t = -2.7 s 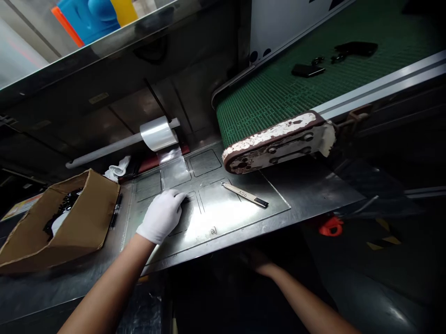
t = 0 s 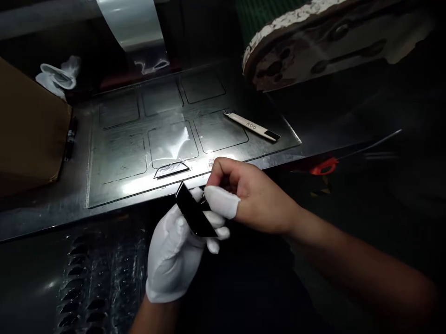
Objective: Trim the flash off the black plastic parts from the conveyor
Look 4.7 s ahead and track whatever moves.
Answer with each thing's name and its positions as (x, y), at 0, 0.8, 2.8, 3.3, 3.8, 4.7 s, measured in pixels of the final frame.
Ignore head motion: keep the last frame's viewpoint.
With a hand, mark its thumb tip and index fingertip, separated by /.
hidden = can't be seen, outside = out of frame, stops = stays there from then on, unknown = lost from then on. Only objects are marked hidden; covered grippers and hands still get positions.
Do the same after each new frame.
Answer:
black plastic part: (194, 212) (200, 217) hidden hidden (167, 214) (191, 229)
utility knife: (252, 126) (252, 126) (252, 126) (252, 126) (243, 122) (211, 212)
right hand: (203, 197)/(213, 194) (212, 200)/(210, 202) unknown

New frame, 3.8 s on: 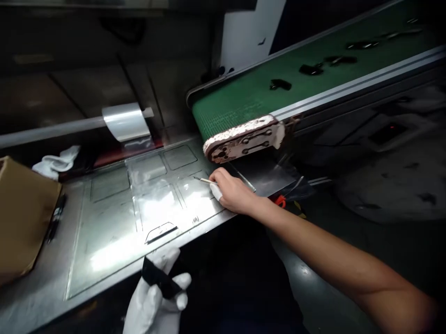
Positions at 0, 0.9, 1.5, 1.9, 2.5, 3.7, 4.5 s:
black plastic part: (161, 278) (185, 287) (174, 285) (170, 283) (174, 280) (195, 272) (186, 289)
utility knife: (212, 183) (199, 266) (188, 272) (186, 272) (191, 272) (213, 238) (194, 253)
left hand: (160, 277)/(160, 256) (178, 292)/(184, 253) (166, 289)/(178, 254) (162, 288)/(175, 256) (168, 282)/(179, 254) (190, 273)/(196, 255) (184, 286)/(195, 272)
right hand: (218, 191)/(208, 184) (218, 318)/(188, 266) (203, 291)/(184, 262) (190, 293)/(179, 261) (192, 306)/(184, 261) (222, 242)/(204, 236) (210, 246)/(194, 245)

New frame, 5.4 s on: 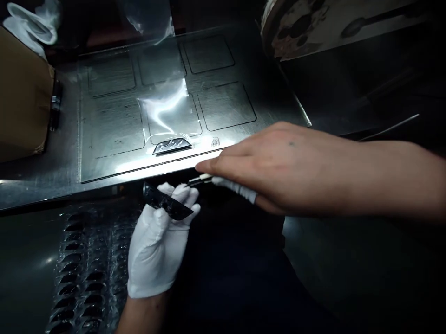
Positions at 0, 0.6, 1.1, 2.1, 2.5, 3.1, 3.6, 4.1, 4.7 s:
black plastic part: (167, 202) (164, 197) (159, 201) (194, 191) (199, 189) (202, 189) (204, 189) (195, 196) (174, 193)
utility knife: (207, 178) (204, 199) (200, 200) (272, 108) stops
red air blow gun: (329, 153) (329, 153) (329, 153) (333, 154) (366, 197) (271, 204) (327, 201) (325, 157) (330, 156)
right hand: (220, 176)/(210, 175) (222, 193)/(217, 195) (224, 196)/(210, 196) (308, 156)/(293, 158) (350, 198)/(334, 191) (267, 209)/(273, 210) (321, 209)/(311, 199) (288, 155)/(286, 162) (203, 198)/(195, 194)

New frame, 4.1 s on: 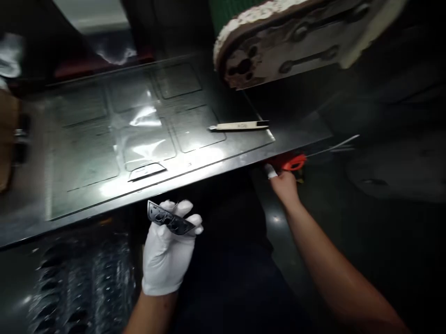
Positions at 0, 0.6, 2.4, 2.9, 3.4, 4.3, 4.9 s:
black plastic part: (171, 219) (150, 218) (145, 154) stops
black plastic part: (147, 172) (147, 172) (147, 172) (147, 172) (147, 172) (153, 169) (103, 240)
utility knife: (240, 125) (240, 125) (232, 125) (223, 117) (120, 159) (213, 126) (203, 119)
left hand: (163, 225)/(167, 205) (154, 221)/(154, 201) unknown
right hand: (262, 164)/(262, 169) (175, 224)/(166, 221) (247, 130)/(239, 121) (226, 129)/(220, 118) (149, 151)/(129, 154) (237, 133)/(214, 117) (139, 212)/(139, 205)

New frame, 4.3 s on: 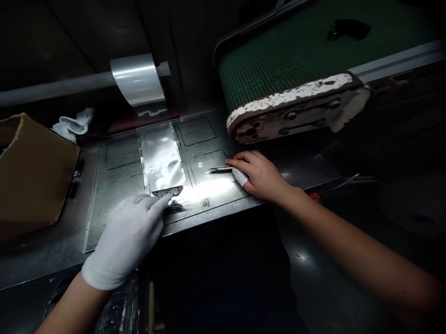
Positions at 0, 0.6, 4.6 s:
black plastic part: (351, 29) hidden (168, 248)
black plastic part: (174, 207) (129, 278) hidden
utility knife: (226, 169) (237, 168) (237, 168)
left hand: (162, 211)/(174, 196) (133, 264)/(122, 270) (140, 256)/(203, 257)
right hand: (247, 174)/(227, 161) (166, 253)/(164, 245) (211, 268)/(198, 248)

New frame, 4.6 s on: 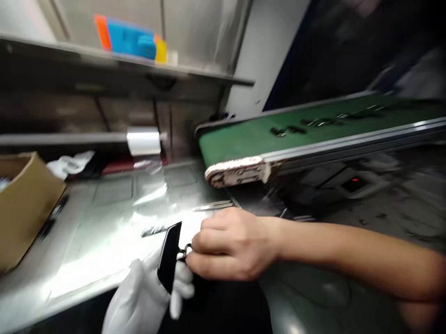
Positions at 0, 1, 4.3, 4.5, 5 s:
black plastic part: (169, 256) (177, 273) hidden (162, 293) (162, 299)
utility knife: (213, 206) (213, 206) (207, 213) (201, 225) (180, 283)
left hand: (150, 262)/(192, 266) (167, 266)/(182, 255) unknown
right hand: (200, 257)/(191, 250) (188, 263)/(188, 276) (213, 210)/(206, 209) (205, 231)/(193, 223) (185, 331)/(169, 290)

